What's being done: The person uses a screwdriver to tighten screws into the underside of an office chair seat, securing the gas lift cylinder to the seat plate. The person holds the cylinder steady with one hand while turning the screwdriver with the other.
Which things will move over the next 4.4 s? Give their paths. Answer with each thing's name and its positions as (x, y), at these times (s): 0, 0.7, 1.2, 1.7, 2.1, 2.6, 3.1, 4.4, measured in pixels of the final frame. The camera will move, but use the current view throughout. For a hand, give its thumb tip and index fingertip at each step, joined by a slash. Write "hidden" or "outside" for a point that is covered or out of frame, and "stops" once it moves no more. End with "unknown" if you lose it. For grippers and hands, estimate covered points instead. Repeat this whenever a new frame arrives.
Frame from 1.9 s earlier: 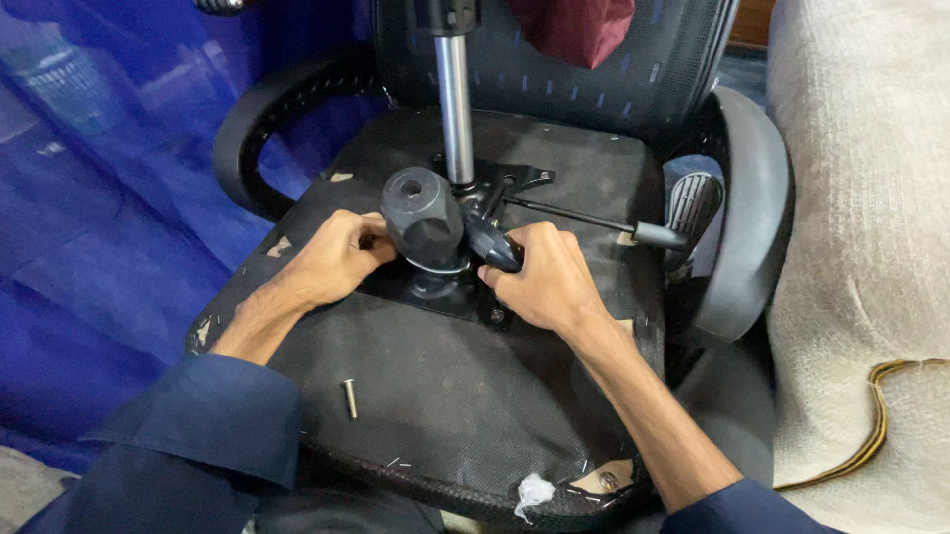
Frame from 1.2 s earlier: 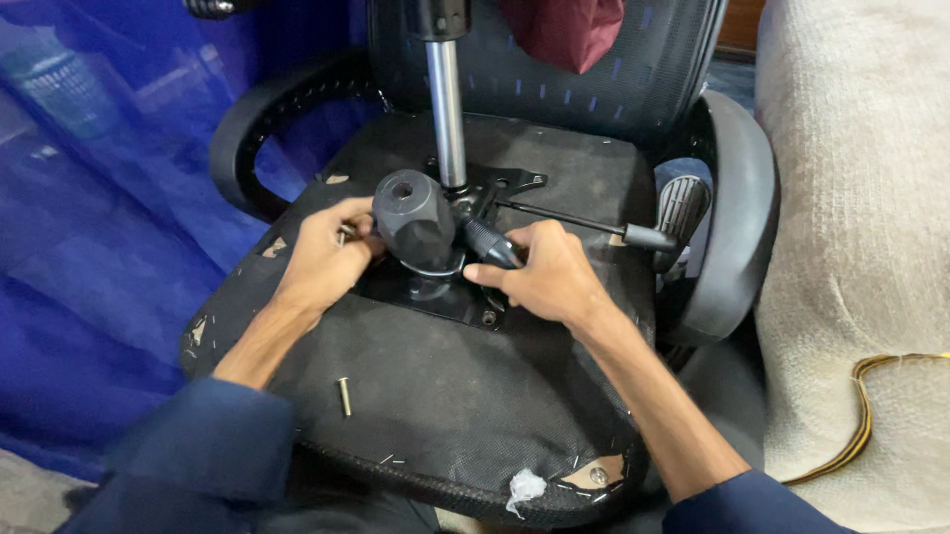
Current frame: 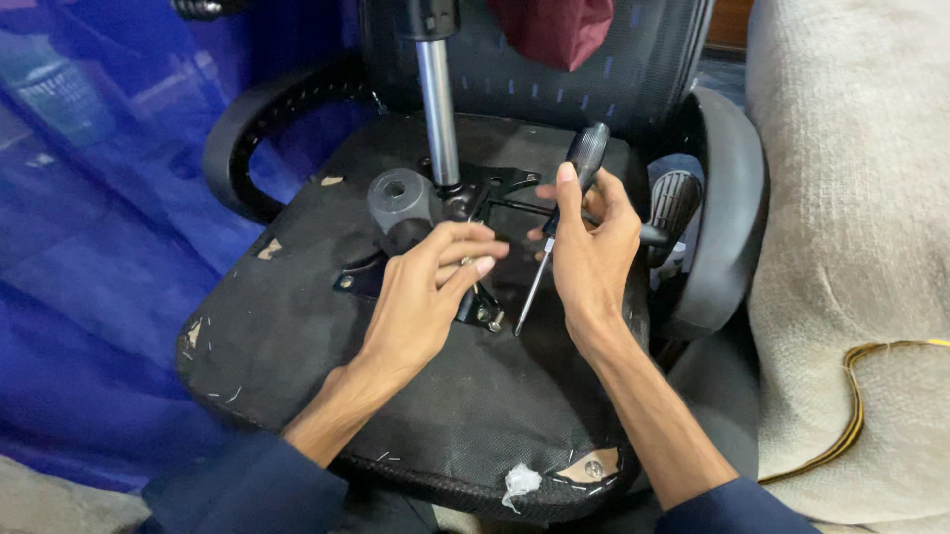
black-handled screwdriver: (555, 223) (536, 197) (521, 177) (512, 174) (496, 191) (490, 199) stops
metal screw: (473, 276) (478, 296) (479, 306) (484, 304) (483, 314) stops
left hand: (482, 257)/(488, 235) (486, 298)/(494, 277) (489, 315)/(497, 296) (495, 311)/(488, 271) (485, 325)/(475, 297) (486, 312)/(475, 270) (490, 283)/(502, 275) (490, 276)/(498, 268)
right hand: (565, 171)/(566, 169) (544, 136)/(555, 121) (521, 130)/(551, 91) (504, 143)/(537, 92) (483, 165)/(516, 112) (466, 182)/(502, 121) (479, 175)/(482, 134) (449, 216)/(458, 187)

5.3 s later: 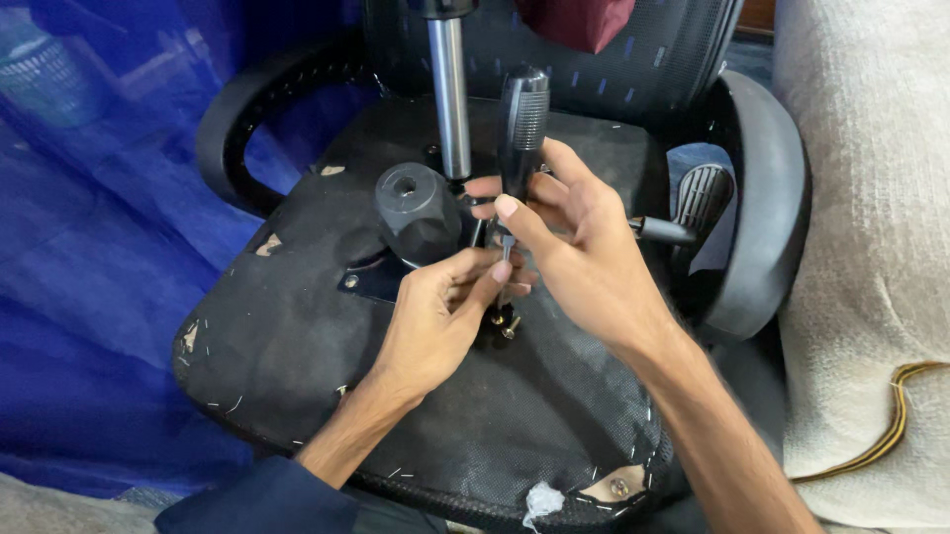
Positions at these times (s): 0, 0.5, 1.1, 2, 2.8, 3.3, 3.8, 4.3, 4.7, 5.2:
black-handled screwdriver: (511, 193) (505, 187) (501, 186) (502, 185) (493, 183) stops
left hand: (507, 266)/(525, 260) (501, 262)/(516, 259) (502, 264)/(514, 259) (510, 264)/(517, 250) (504, 261)/(507, 252) (511, 270)/(509, 252) (504, 261)/(521, 246) (503, 261)/(523, 254) (503, 263)/(504, 247) (507, 258)/(515, 236)
right hand: (501, 201)/(495, 150) (498, 193)/(487, 165) (495, 202)/(495, 170) (500, 196)/(491, 159) (497, 206)/(487, 161) (508, 199)/(492, 165) (522, 189)/(479, 178) (531, 190)/(484, 181) (497, 214)/(487, 180) (514, 190)/(483, 179)

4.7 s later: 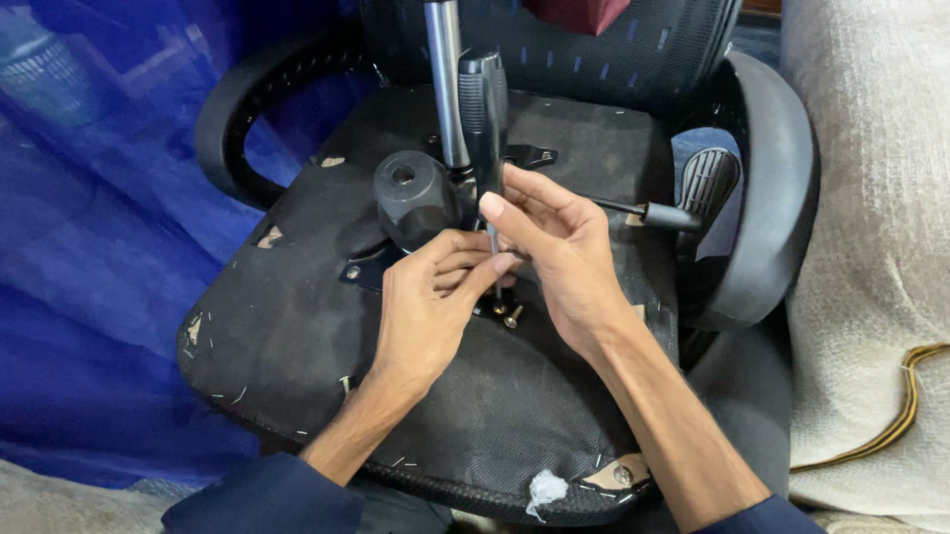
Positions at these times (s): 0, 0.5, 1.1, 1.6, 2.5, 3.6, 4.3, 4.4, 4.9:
right hand: (496, 209)/(486, 175) (514, 185)/(482, 174) (511, 180)/(471, 171) (517, 177)/(469, 171) (504, 193)/(488, 170) (528, 180)/(476, 175) (518, 178)/(473, 167) (510, 185)/(480, 172) (505, 183)/(466, 167)

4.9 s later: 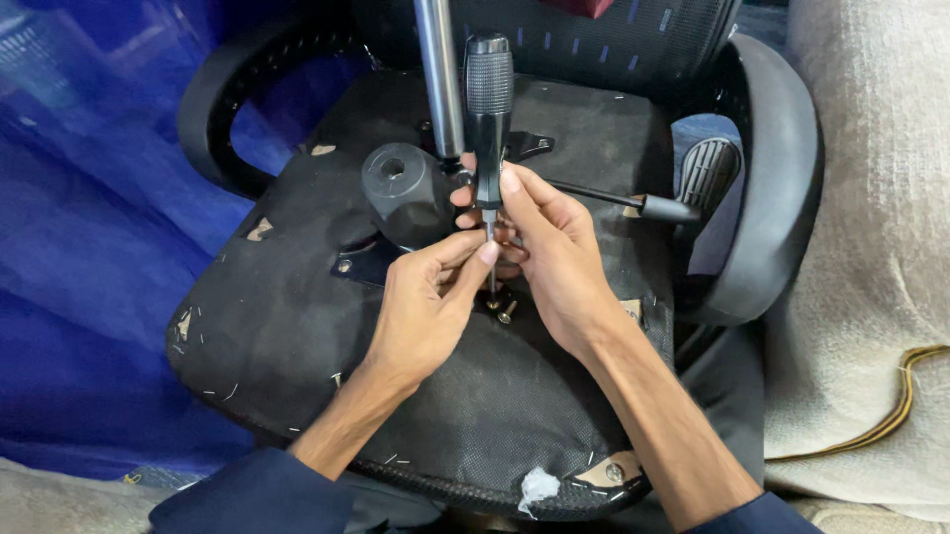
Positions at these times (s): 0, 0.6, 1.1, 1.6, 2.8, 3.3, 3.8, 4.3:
black-handled screwdriver: (488, 168) (492, 167) (471, 170) (488, 174) (500, 173) stops
left hand: (498, 248)/(514, 234) (505, 252)/(513, 232) (492, 252)/(508, 234) (425, 230)/(375, 130) (468, 216)/(434, 169) (452, 183)/(405, 162) (466, 183)/(412, 158) (455, 265)/(414, 224)
right hand: (506, 173)/(464, 156) (513, 170)/(469, 154) (488, 177)/(462, 158) (466, 191)/(468, 154) (509, 163)/(486, 145) (513, 162)/(489, 144) (514, 162)/(499, 138) (486, 173)/(483, 158)

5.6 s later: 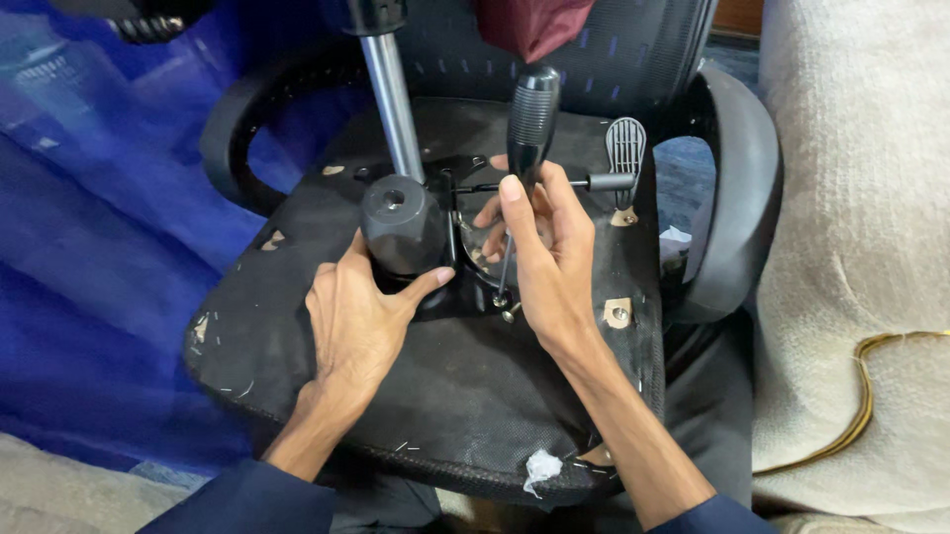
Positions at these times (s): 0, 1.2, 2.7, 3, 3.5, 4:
black-handled screwdriver: (518, 185) (515, 189) (504, 184) stops
left hand: (448, 276)/(387, 234) (509, 283)/(504, 254) (510, 260)/(502, 252) (500, 254)/(506, 244) (504, 260)/(505, 249) (502, 255)/(511, 238)
right hand: (510, 185)/(495, 161) (465, 213)/(499, 183) (474, 203)/(488, 180) (491, 181)/(496, 150) (468, 202)/(492, 165) (505, 188)/(508, 156)

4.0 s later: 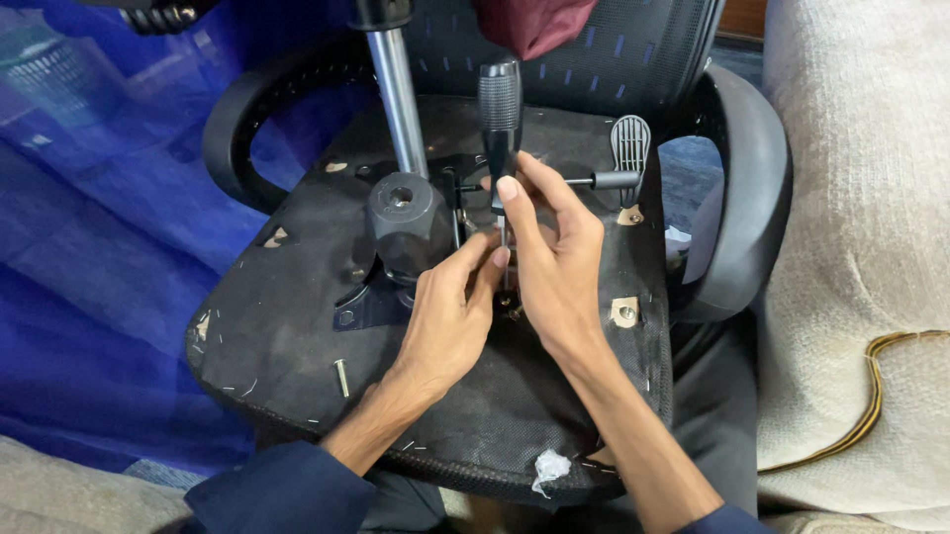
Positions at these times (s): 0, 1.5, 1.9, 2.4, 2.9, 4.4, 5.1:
black-handled screwdriver: (502, 177) (506, 179) (501, 178) (511, 173) (492, 176) (511, 176) (521, 176)
left hand: (503, 254)/(511, 236) (502, 257)/(505, 232) (508, 253)/(512, 239) (501, 255)/(509, 231) (498, 255)/(504, 236) (463, 247)/(442, 167) (457, 197)/(419, 176)
right hand: (506, 185)/(509, 153) (479, 208)/(503, 171) (509, 190)/(502, 165) (525, 187)/(494, 173) (512, 182)/(491, 156) (496, 187)/(479, 167) (501, 199)/(496, 167)

